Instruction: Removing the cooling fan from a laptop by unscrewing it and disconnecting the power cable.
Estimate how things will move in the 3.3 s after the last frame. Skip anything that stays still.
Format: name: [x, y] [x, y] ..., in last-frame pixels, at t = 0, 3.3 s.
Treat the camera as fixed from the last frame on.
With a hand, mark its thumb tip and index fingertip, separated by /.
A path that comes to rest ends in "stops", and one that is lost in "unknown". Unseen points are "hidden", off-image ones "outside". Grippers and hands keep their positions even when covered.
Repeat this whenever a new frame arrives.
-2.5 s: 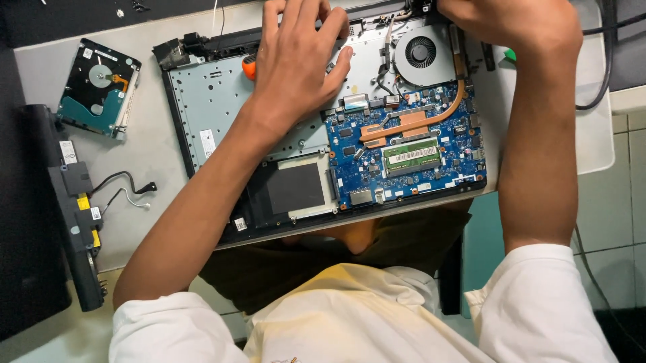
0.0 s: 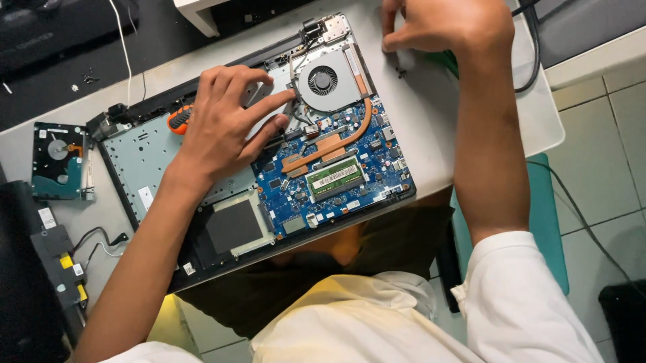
left hand: [284, 121]/[289, 92] [214, 208]/[207, 198]

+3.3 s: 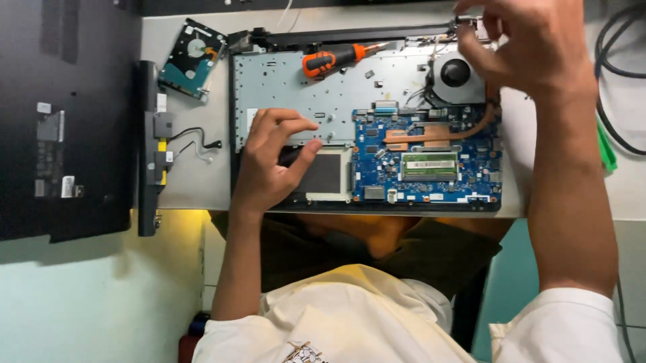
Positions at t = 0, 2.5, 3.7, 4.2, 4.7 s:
orange and black screwdriver: [341, 58] hidden hidden hidden [506, 18]
black tweezers: [290, 156] [267, 103] stops
left hand: [316, 142]/[314, 130] [428, 351]/outside [430, 45]/[445, 33] [432, 46]/[437, 32] [435, 43]/[444, 31]

